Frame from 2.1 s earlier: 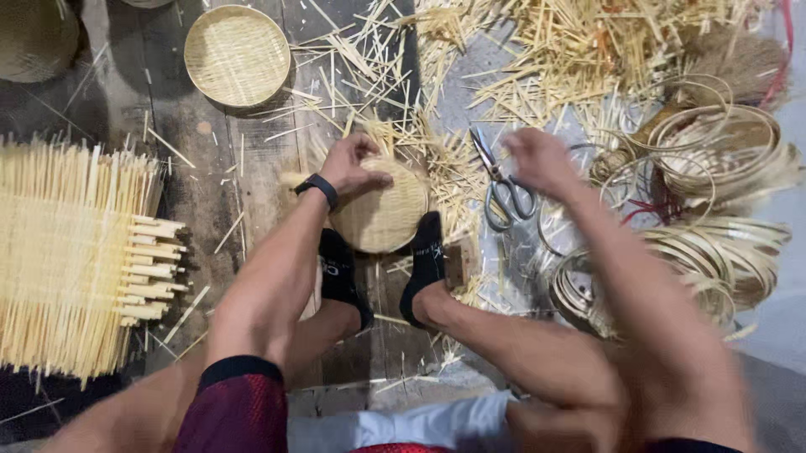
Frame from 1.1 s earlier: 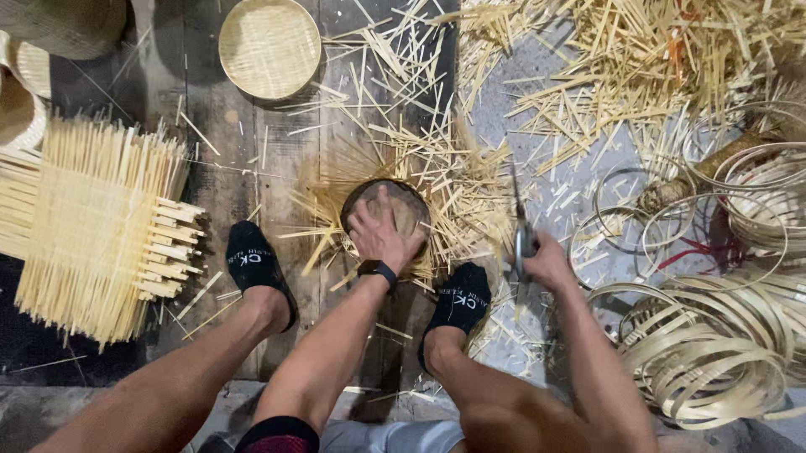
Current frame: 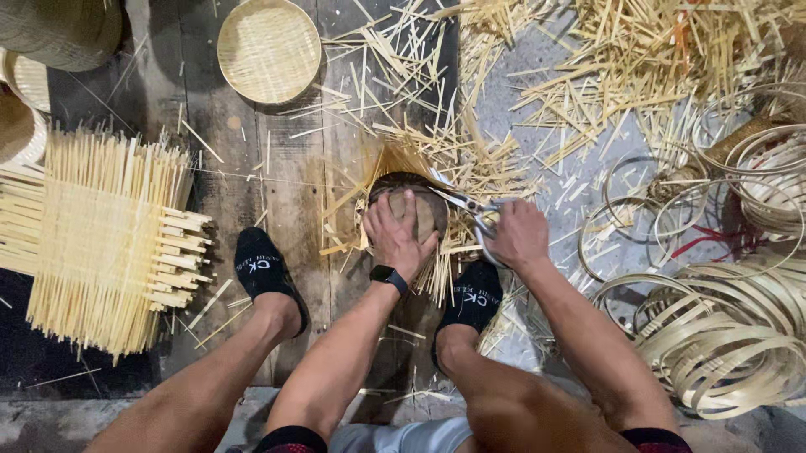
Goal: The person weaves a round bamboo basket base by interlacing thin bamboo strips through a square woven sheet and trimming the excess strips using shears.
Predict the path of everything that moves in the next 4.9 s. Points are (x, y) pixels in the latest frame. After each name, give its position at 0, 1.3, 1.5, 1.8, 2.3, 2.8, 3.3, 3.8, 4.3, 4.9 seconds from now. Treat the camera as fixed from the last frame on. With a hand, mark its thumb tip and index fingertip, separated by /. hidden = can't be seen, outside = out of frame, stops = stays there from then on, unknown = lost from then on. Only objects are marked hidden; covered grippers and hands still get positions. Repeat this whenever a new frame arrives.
metal shears: (474, 209) (481, 210) (473, 208) (476, 204) (466, 192) hidden hidden hidden (463, 196) (547, 205)
bunch of bamboo strip offcuts: hidden (466, 179) (461, 174) (467, 188) (489, 176) (489, 188) (497, 192) (492, 184) (492, 184) (506, 176)
left hand: (436, 236)/(412, 188) (431, 236)/(407, 192) (425, 243)/(410, 192) (418, 252)/(424, 204) (427, 227)/(400, 178) (418, 246)/(425, 193) (433, 243)/(417, 185) (437, 244)/(425, 184) (414, 262)/(434, 207) (429, 241)/(405, 191)
right hand: (476, 225)/(507, 212) (482, 222)/(505, 195) (474, 212)/(495, 214) (489, 215)/(503, 199) (483, 204)/(495, 184) (491, 205)/(494, 189) (508, 209)/(512, 200) (504, 203)/(511, 196) (511, 208)/(509, 199) (528, 222)/(543, 245)

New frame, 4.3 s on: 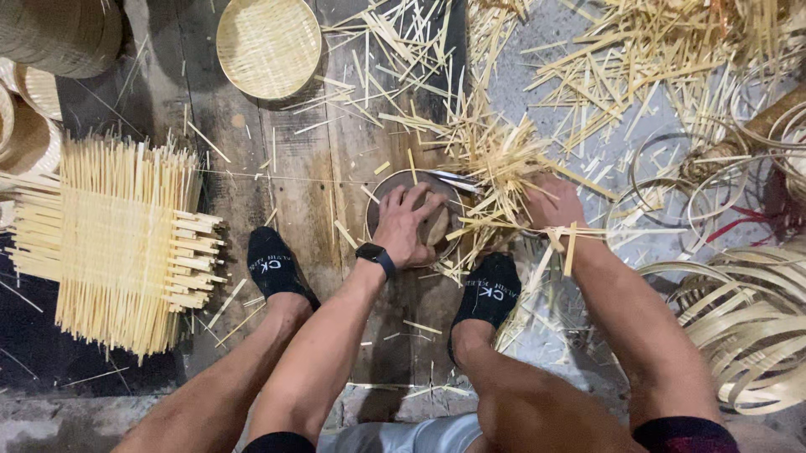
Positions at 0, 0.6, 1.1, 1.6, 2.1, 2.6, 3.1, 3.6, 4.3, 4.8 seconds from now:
round woven bamboo basket: (414, 218) (410, 219) (404, 220) (421, 231) (426, 239) (422, 230) (425, 214) (415, 225) (379, 213) (377, 190)
round wooden mold with knob: (417, 218) (413, 216) (406, 218) (422, 233) (426, 240) (424, 228) (426, 208) (440, 226) (508, 207) (541, 202)
metal shears: (472, 186) (561, 192) (629, 136) (551, 168) stops
bunch of bamboo strip offcuts: (506, 170) (519, 162) (611, 51) hidden hidden hidden hidden hidden hidden hidden
left hand: (426, 256)/(444, 199) (440, 234)/(412, 185) (429, 237)/(401, 186) (424, 183)/(418, 181) (437, 189)/(429, 185) (381, 223)/(377, 218) (402, 241)/(405, 235) (406, 231)/(402, 211) (330, 180)/(338, 202) (414, 233)/(414, 209)
right hand: (527, 195)/(524, 185) (544, 209)/(562, 232) (608, 151)/(638, 156) (514, 213)/(522, 202) (466, 229)/(468, 232) (465, 228)/(467, 227) (460, 236)/(458, 240) (475, 225)/(484, 200) (520, 211)/(533, 185) (522, 213)/(569, 170)

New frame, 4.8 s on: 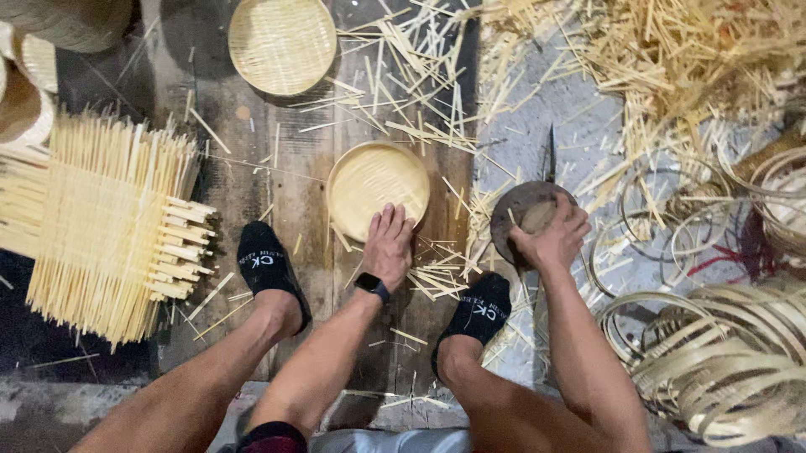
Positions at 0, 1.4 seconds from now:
round woven bamboo basket: (378, 191) (277, 32)
round wooden mold with knob: (533, 223) (451, 213)
left hand: (408, 238)/(411, 214) (397, 195)/(400, 185)
right hand: (514, 231)/(561, 196) (520, 205)/(491, 195)

